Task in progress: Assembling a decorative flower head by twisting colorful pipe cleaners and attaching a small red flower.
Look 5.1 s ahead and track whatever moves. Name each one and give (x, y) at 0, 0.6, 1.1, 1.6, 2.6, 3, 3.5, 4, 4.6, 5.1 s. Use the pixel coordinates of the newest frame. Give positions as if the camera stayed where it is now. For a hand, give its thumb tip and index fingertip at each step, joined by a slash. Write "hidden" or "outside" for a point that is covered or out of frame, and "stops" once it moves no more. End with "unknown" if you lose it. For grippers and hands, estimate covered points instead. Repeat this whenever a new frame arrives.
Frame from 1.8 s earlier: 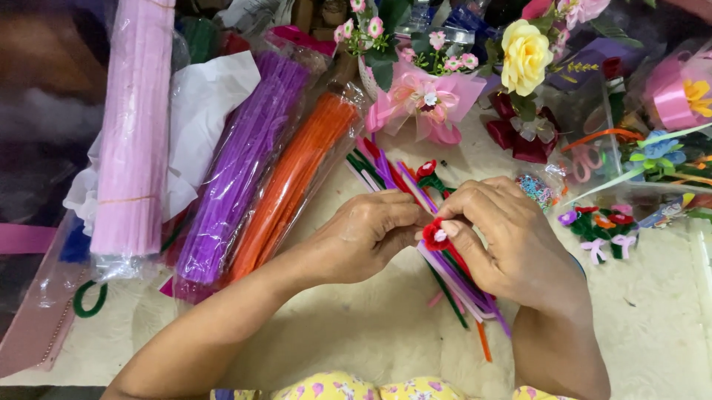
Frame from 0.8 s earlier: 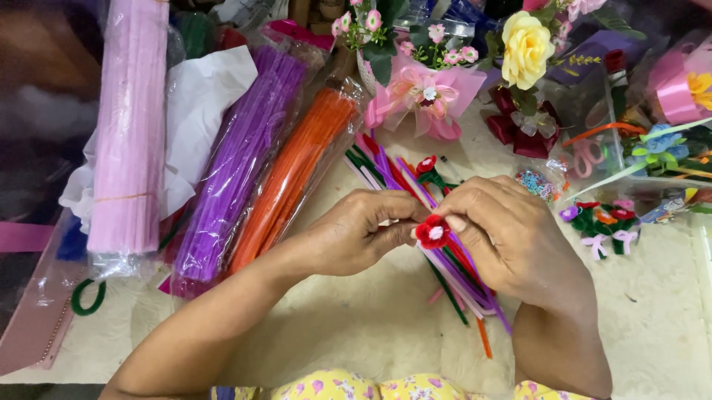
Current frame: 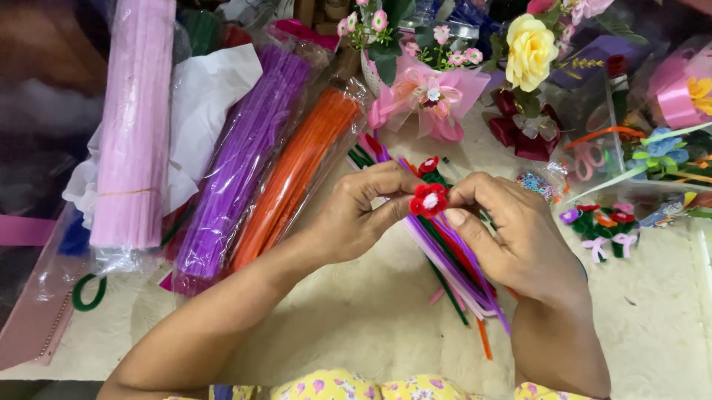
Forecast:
red pipe cleaner flower: (428, 201) (423, 189) (412, 183) (407, 180) (428, 198) (432, 201) (416, 228) (408, 241) (408, 250) (404, 239)
left hand: (418, 197)/(431, 196) (415, 198)/(427, 184) (412, 197)/(421, 198) (413, 190)/(417, 187) (424, 204)/(428, 202) (429, 204)/(432, 194) (418, 241)/(417, 229) (396, 235)/(413, 239) (399, 245)/(398, 253) (398, 237)/(403, 241)
right hand: (453, 211)/(455, 212) (455, 188)/(437, 187) (418, 207)/(399, 197) (422, 201)/(402, 198) (425, 212)/(416, 167) (422, 218)/(432, 152) (420, 240)/(406, 244) (425, 225)/(410, 222) (419, 234)/(422, 248) (412, 242)/(408, 233)

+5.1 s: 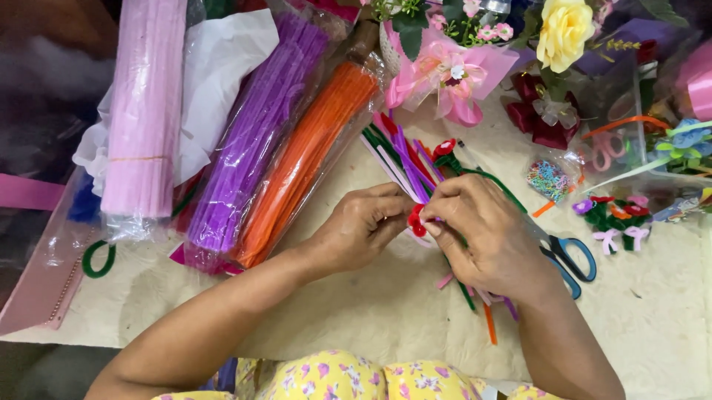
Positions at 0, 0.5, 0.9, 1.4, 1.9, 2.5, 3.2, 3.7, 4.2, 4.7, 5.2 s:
red pipe cleaner flower: (417, 220) (416, 220) (418, 209) (416, 207) (380, 157) (382, 151) (364, 115) (388, 137) (391, 148) (406, 165) (404, 163)
left hand: (411, 218)/(416, 222) (410, 216)/(415, 220) (406, 209)/(418, 210) (405, 207)/(415, 209) (389, 166)/(386, 166) (393, 163)/(393, 168) (374, 125)/(372, 129) (393, 150)/(392, 149) (396, 158)/(398, 159) (403, 174)/(404, 177) (401, 174)/(401, 177)
right hand: (426, 223)/(423, 214) (421, 215)/(427, 215) (444, 196)/(441, 190) (442, 193)/(438, 189) (468, 177)/(464, 170) (485, 166)/(484, 158) (474, 160)/(478, 145) (445, 185)/(444, 184) (425, 197)/(432, 185) (434, 194)/(435, 190) (434, 193)/(434, 194)

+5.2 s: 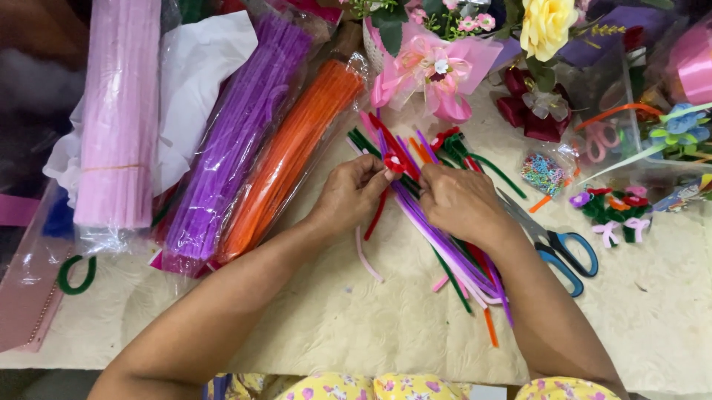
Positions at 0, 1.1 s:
right hand: (426, 192)/(427, 192) (480, 157)/(477, 157)

